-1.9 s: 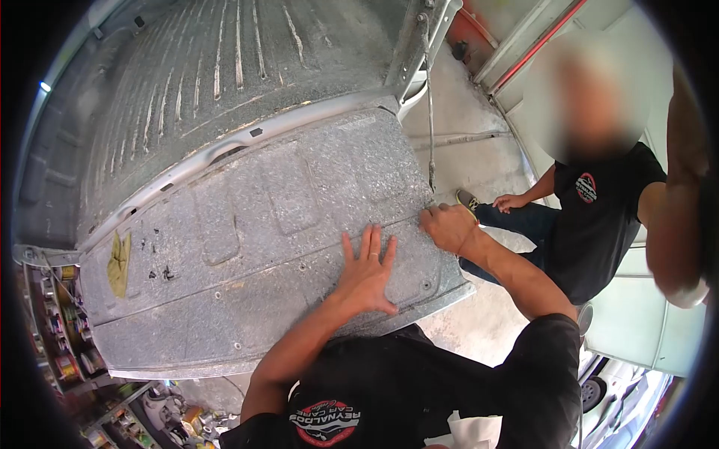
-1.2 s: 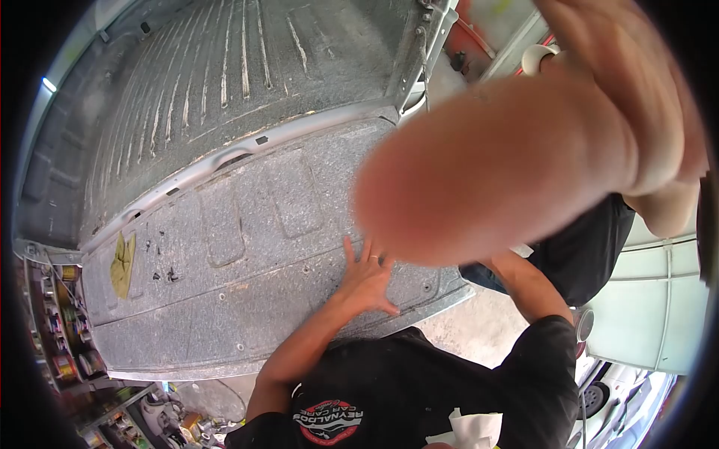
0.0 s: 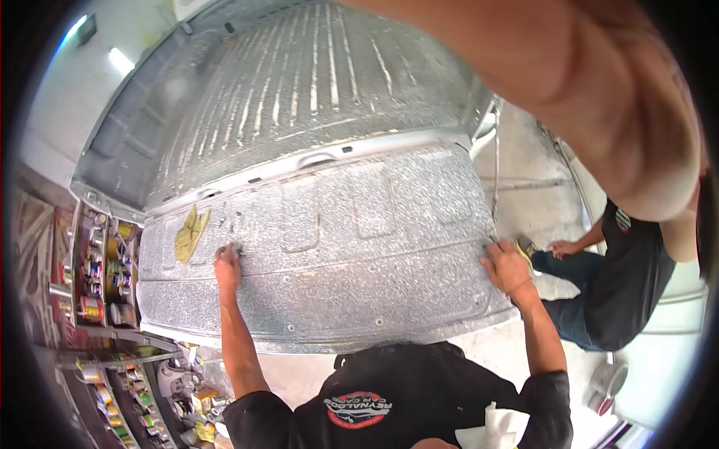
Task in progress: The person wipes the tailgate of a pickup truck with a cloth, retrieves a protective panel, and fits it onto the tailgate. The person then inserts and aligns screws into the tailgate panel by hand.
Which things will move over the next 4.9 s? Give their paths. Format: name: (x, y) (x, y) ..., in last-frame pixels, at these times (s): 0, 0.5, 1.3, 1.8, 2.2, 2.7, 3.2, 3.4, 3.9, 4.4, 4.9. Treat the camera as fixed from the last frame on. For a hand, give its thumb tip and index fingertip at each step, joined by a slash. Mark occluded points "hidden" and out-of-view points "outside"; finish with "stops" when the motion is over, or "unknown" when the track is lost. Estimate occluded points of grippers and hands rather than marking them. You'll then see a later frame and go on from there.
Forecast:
small dark screw: (235, 249) (244, 250) (484, 315) (494, 300) (483, 298) (477, 300) stops
left hand: (235, 257)/(230, 245) (241, 254)/(239, 250) (469, 320)/(471, 310) (461, 319)/(464, 251) stops
right hand: (484, 263)/(491, 254) (501, 266)/(506, 261) (481, 323)/(482, 312) (489, 309)/(489, 302) (487, 311)/(484, 300) (484, 317)/(476, 304) (481, 312)/(480, 307) stops

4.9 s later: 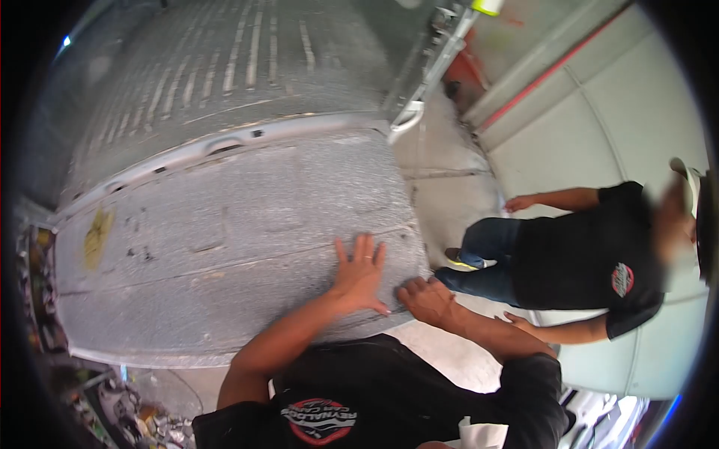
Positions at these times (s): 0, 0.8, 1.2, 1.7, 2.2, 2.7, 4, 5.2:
small dark screw: (138, 224) (138, 224) (155, 203) (278, 275) (296, 274) (289, 272) (273, 266) (279, 264)
right hand: (404, 301)/(409, 296) (193, 260)/(193, 251) (149, 212)/(149, 210) (274, 283)/(277, 273) (294, 284)/(300, 275) (290, 281)/(292, 272) (273, 271)/(282, 268) (283, 274)/(290, 269)

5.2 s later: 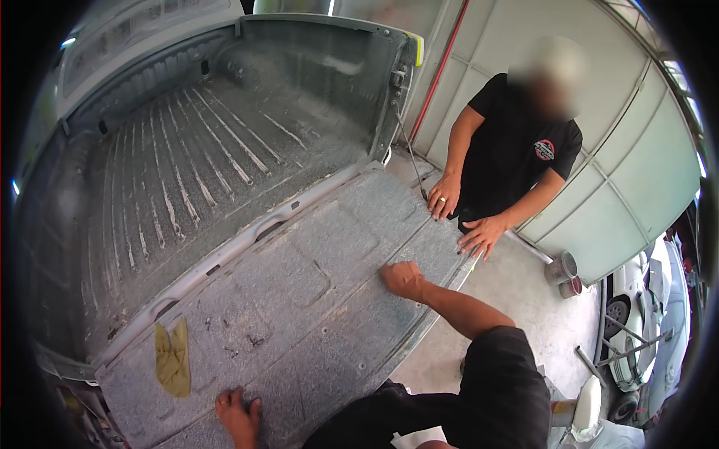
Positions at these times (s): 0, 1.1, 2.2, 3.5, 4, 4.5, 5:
small dark screw: (256, 341) (256, 341) (243, 339) (419, 302) (418, 301) (414, 305) (413, 303)
left hand: (257, 407)/(239, 393) (256, 405)/(237, 392) (251, 347)/(248, 342) (401, 341)/(373, 291) (400, 341)/(372, 291) unknown
right hand: (387, 279)/(389, 275) (389, 281)/(392, 280) (342, 306)/(350, 296) (431, 308)/(420, 302) (426, 310)/(419, 306) (415, 307)/(427, 306) (414, 305)/(425, 309)

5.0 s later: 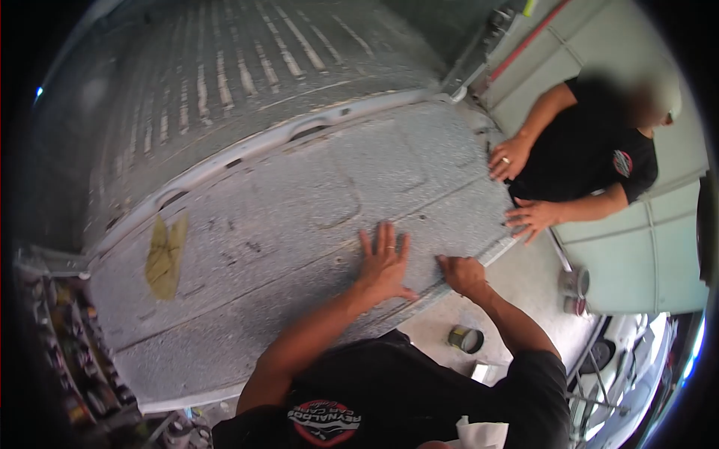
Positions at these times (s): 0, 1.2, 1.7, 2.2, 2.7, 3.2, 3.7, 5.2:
small dark screw: (254, 247) (251, 243) (319, 293) (338, 258) (336, 255) (334, 258) (328, 257) hidden
left hand: (408, 296)/(397, 234) (257, 256)/(261, 248) (317, 290)/(317, 287) (314, 281)/(305, 268) (313, 283)/(304, 269) (192, 325)/(175, 319) (142, 387)/(147, 401) (144, 394)/(150, 401)
right hand: (442, 263)/(451, 272) (411, 274)/(423, 267) (326, 303)/(318, 288) (345, 264)/(340, 257) (343, 266)/(337, 263) (339, 264)/(337, 262) (329, 260)/(341, 261) (299, 259)/(300, 252)

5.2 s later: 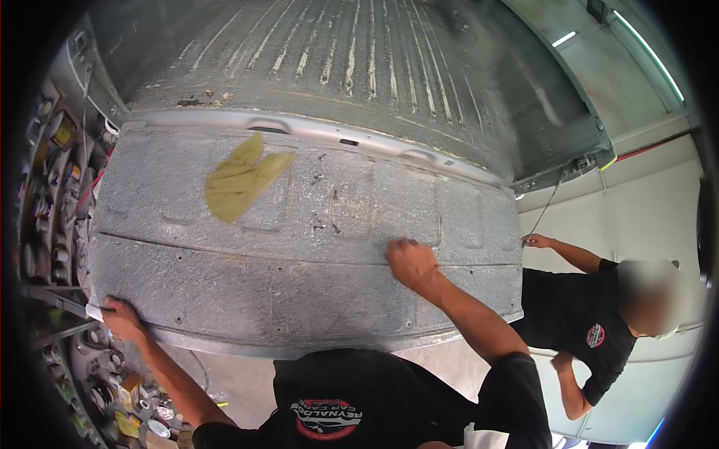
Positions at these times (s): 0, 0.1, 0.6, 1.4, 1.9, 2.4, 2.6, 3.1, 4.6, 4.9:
small dark screw: (336, 228) (336, 228) (357, 256) (412, 318) (410, 319) (413, 318) (408, 319) (409, 320) hidden hidden
small dark screw: (318, 224) (318, 224) (318, 224) (318, 224) (318, 224) (318, 224) (318, 224) (318, 224) (318, 226) (285, 266)
left hand: (107, 298)/(105, 309) (106, 298)/(105, 309) (106, 295)/(108, 309) (105, 292)/(106, 310) (105, 298)/(109, 313) (104, 298)/(107, 315) (105, 296)/(109, 315) (104, 296)/(110, 315) (100, 271)/(97, 280) (96, 267)/(98, 281)
right hand: (391, 258)/(392, 253) (359, 242)/(360, 233) (361, 263)/(361, 257) (415, 330)/(412, 325) (409, 322)/(415, 328) (412, 328)/(414, 327) (411, 325)/(415, 327) (412, 331)/(413, 329) (317, 236)/(318, 228) (284, 274)/(286, 267)

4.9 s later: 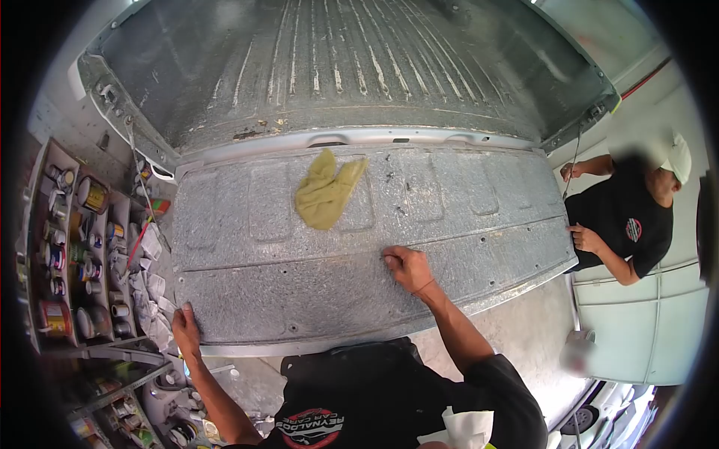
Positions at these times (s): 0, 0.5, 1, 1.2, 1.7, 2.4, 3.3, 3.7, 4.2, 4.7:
left hand: (187, 305)/(189, 318) (184, 305)/(187, 316) (185, 305)/(187, 314) (185, 305)/(186, 312) (184, 305)/(187, 313) (186, 305)/(187, 315) (186, 306)/(187, 314) (186, 306)/(188, 314) (188, 306)/(185, 313) (202, 310)/(185, 304)

